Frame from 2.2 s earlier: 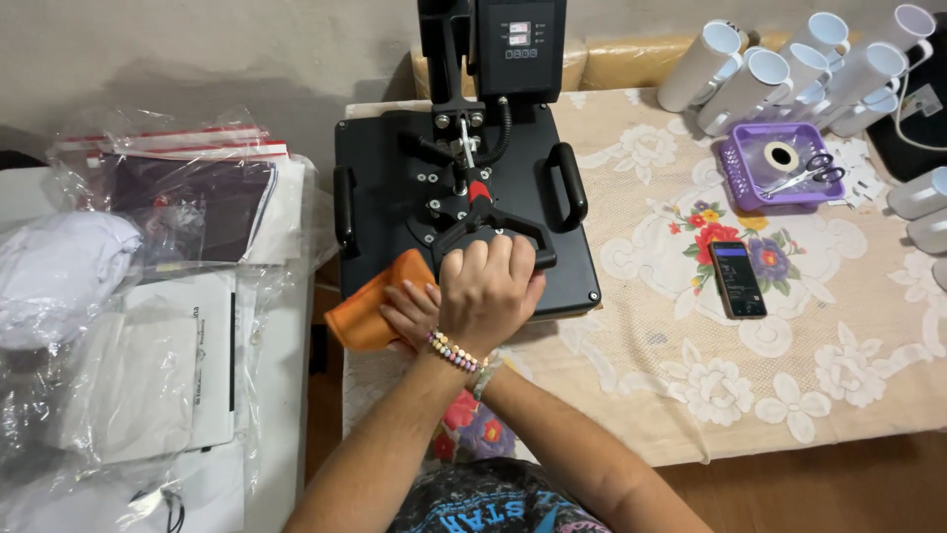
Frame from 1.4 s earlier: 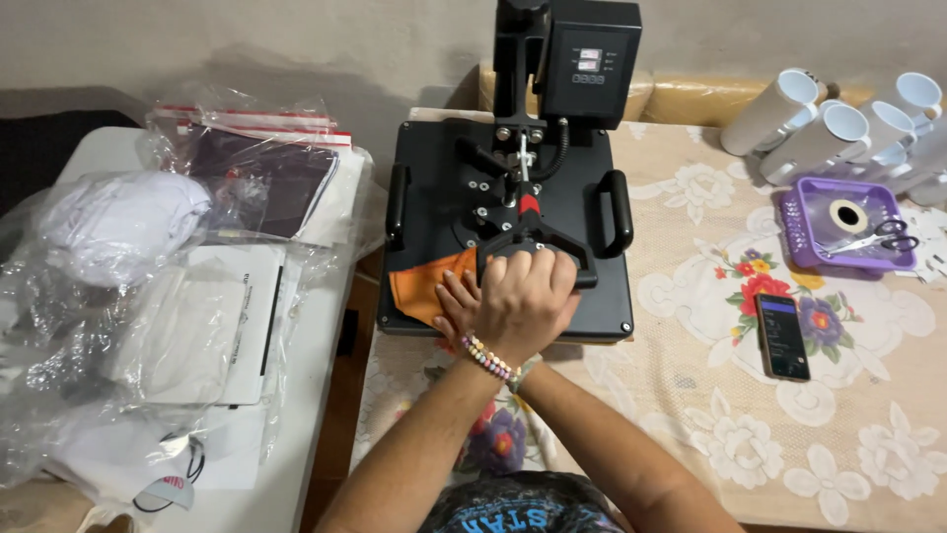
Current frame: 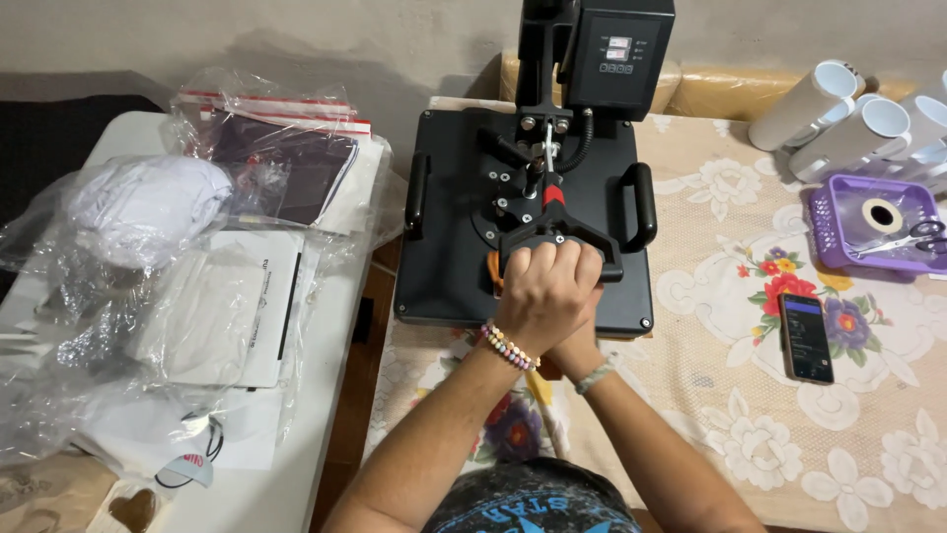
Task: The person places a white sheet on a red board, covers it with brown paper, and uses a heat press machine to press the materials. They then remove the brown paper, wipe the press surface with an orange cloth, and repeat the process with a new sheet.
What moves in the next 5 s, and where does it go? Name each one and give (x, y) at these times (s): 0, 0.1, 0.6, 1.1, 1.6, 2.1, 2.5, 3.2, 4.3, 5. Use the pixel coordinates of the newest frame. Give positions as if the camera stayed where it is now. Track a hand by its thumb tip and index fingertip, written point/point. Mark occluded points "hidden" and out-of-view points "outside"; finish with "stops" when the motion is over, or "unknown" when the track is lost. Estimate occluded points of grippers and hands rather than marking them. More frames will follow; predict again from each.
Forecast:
orange cloth: (511, 296) (594, 325) (607, 264) (608, 285) (603, 236) (704, 383) (698, 407) stops
black swing-away heat press: (525, 210) (525, 213) (545, 218) (547, 218) (546, 213) (551, 209) (537, 209) (514, 201) (524, 200) (573, 213)
left hand: (591, 267)/(581, 257) (593, 267)/(580, 256) (606, 268)/(583, 249) (608, 269)/(579, 252) (606, 270)/(577, 255) (605, 271)/(586, 248) (593, 304)/(579, 226) (421, 181)/(404, 172) (421, 178)/(413, 159) (472, 214)/(476, 220)
right hand: (530, 298)/(539, 282) (567, 305)/(580, 290) (599, 262)/(615, 249) (596, 276)/(608, 260) (586, 241)/(597, 222) (706, 357)/(705, 358) (601, 309)/(596, 244) (551, 217)/(522, 190) outside (885, 337)/(901, 324)

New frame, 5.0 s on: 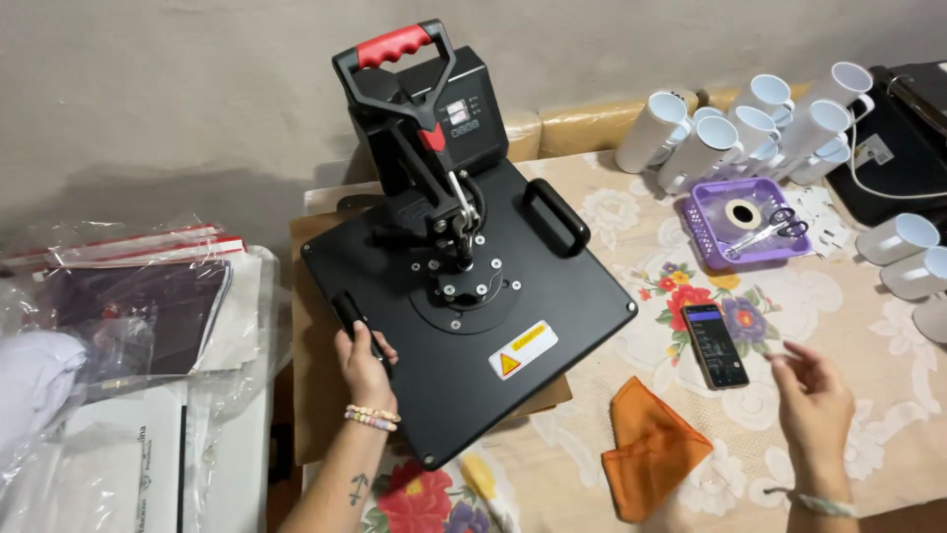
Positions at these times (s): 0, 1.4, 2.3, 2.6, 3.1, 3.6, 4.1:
black swing-away heat press: (466, 293) (525, 202) stops
brown paper sheet: (318, 341) (417, 330) (433, 352) (438, 361) (444, 422) (447, 495) outside
left hand: (359, 326)/(365, 331) (310, 439)/(311, 428) (294, 459)/(315, 429) (323, 449)/(315, 403) (323, 512)/(320, 505) outside (320, 514)/(317, 502)
right hand: (772, 357)/(782, 340) (567, 391)/(559, 384) (615, 381)/(612, 378) (623, 401)/(620, 395) (642, 473)/(638, 467) (608, 478)/(622, 500) (590, 439)/(602, 427)

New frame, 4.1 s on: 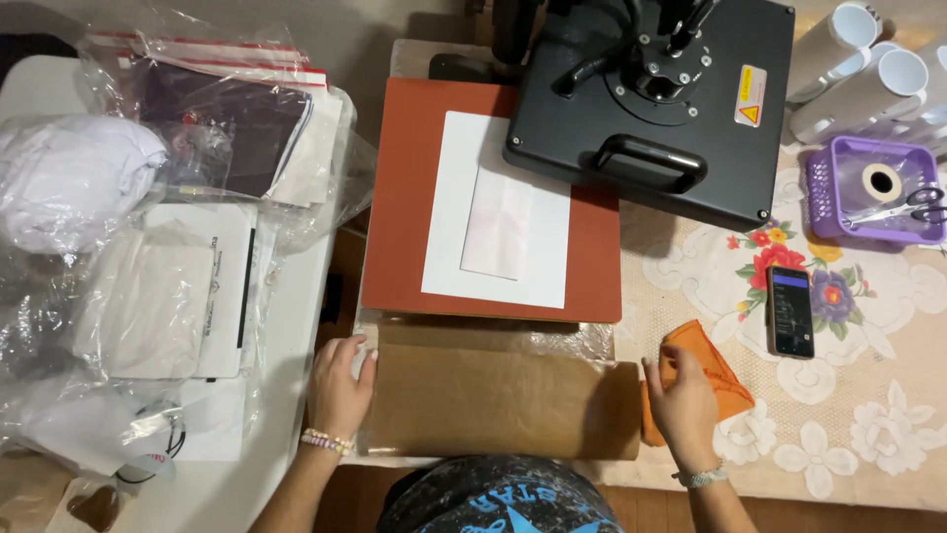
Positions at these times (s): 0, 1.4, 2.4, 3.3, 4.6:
brown paper sheet: (500, 394) (500, 394) (500, 394) (497, 392) (500, 302)
small pale pink transfer paper packet: (497, 222) (489, 236) (503, 227) (513, 209) (513, 209)
left hand: (373, 357)/(371, 346) (484, 247)/(482, 265) (447, 260)/(446, 257) (388, 406)/(371, 391) (359, 391)/(352, 355)
right hand: (646, 363)/(659, 356) (509, 269)/(496, 276) (513, 282)/(515, 253) (616, 406)/(636, 394) (621, 404)/(623, 380)

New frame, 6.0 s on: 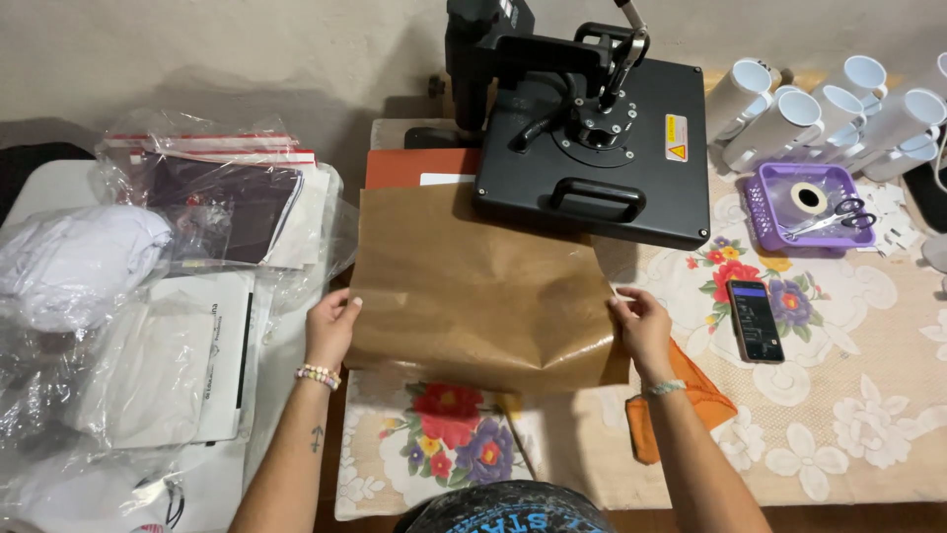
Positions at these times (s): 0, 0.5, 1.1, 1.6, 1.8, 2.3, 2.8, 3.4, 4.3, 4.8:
black swing-away heat press: (595, 148) (595, 148) (595, 148) (595, 148) (595, 148) (590, 144) (575, 193) (487, 234) (476, 232) (472, 227)
brown paper sheet: (482, 287) (473, 263) (465, 253) (476, 252) (473, 253) (469, 258) (448, 262) (448, 262) hidden hidden
left hand: (355, 303)/(349, 291) (358, 279)/(349, 266) (392, 293)/(375, 274) (465, 299)/(444, 259) (578, 243)/(574, 195) (612, 215)/(598, 187) (556, 240)/(529, 232) (390, 235)/(386, 232) (364, 201)/(371, 178) (359, 196)/(368, 165)
right hand: (611, 303)/(618, 293) (600, 319)/(615, 305) (585, 337)/(596, 336) (593, 343)/(591, 347) (593, 346)/(590, 349) (589, 344)/(586, 348) (611, 360)/(602, 358) (638, 380)/(631, 379) unknown

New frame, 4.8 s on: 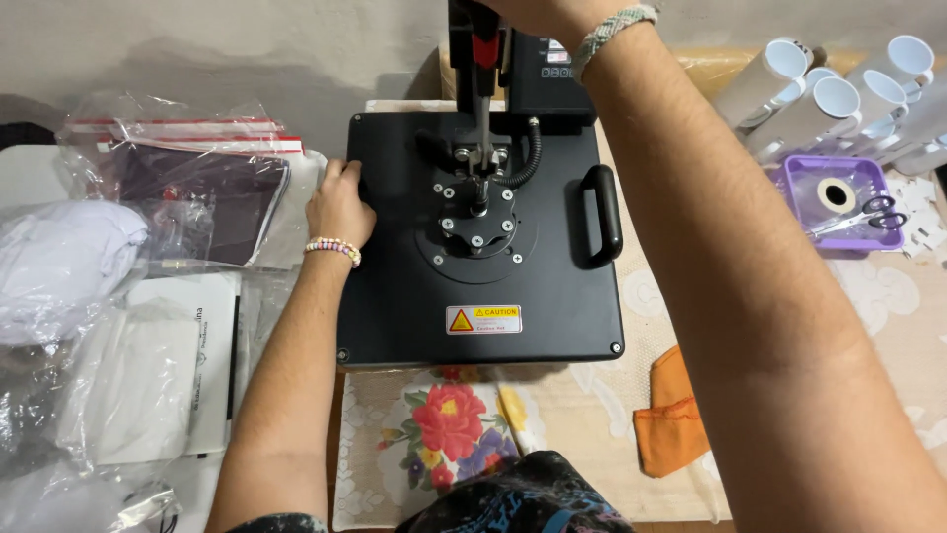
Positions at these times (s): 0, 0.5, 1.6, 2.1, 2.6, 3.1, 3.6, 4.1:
orange cloth: (672, 417) (672, 417) (672, 417) (672, 417) (672, 417) (672, 417) (672, 417) (708, 423)
black swing-away heat press: (476, 232) (475, 238) (490, 251) (491, 255) (494, 239) (491, 237) (492, 250) (497, 276)
left hand: (351, 203)/(361, 168) (351, 209)/(359, 176) (412, 211)/(405, 182) (606, 370)/(549, 292) (555, 352)/(544, 305) (543, 350)/(541, 304) (551, 339)/(526, 340) (553, 345)/(531, 330)

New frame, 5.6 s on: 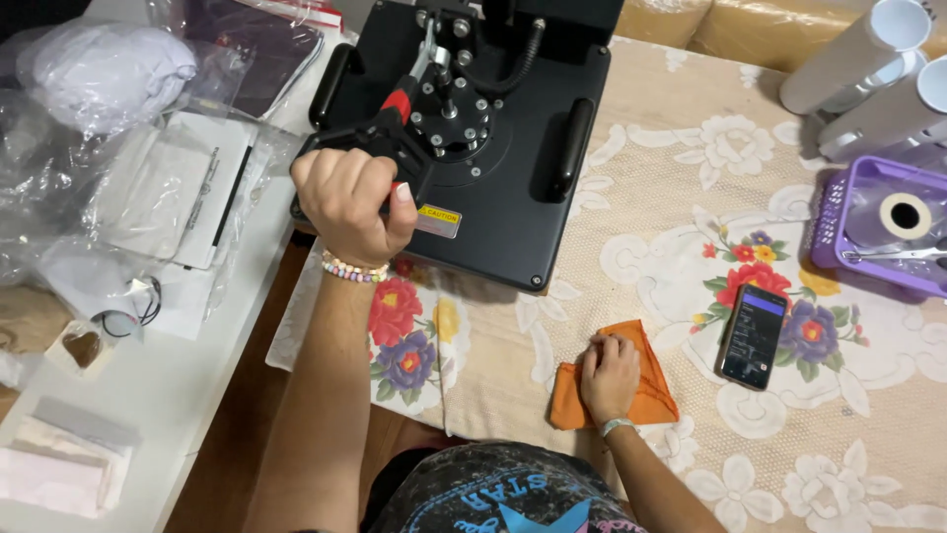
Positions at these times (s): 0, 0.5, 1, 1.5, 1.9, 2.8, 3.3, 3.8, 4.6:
orange cloth: (618, 379) (609, 384) (599, 376) stops
black swing-away heat press: (451, 130) (432, 141) (369, 125) (328, 111) (336, 130) (364, 133) (419, 141) (425, 140) (428, 140)
left hand: (404, 188)/(390, 181) (408, 199)/(396, 171) (303, 268)/(308, 235) (257, 367)/(269, 338) (300, 262)/(298, 240) (419, 231)/(380, 201) (421, 210)/(379, 208) (439, 224)/(402, 206) (442, 216)/(400, 205)
right hand: (594, 348)/(597, 342) (601, 319)/(614, 315) (345, 221)/(365, 161) (348, 196)/(360, 166) (343, 202)/(357, 163) (384, 226)/(397, 189) (566, 145)/(595, 131) (571, 144)/(602, 132) (575, 146)/(599, 140)

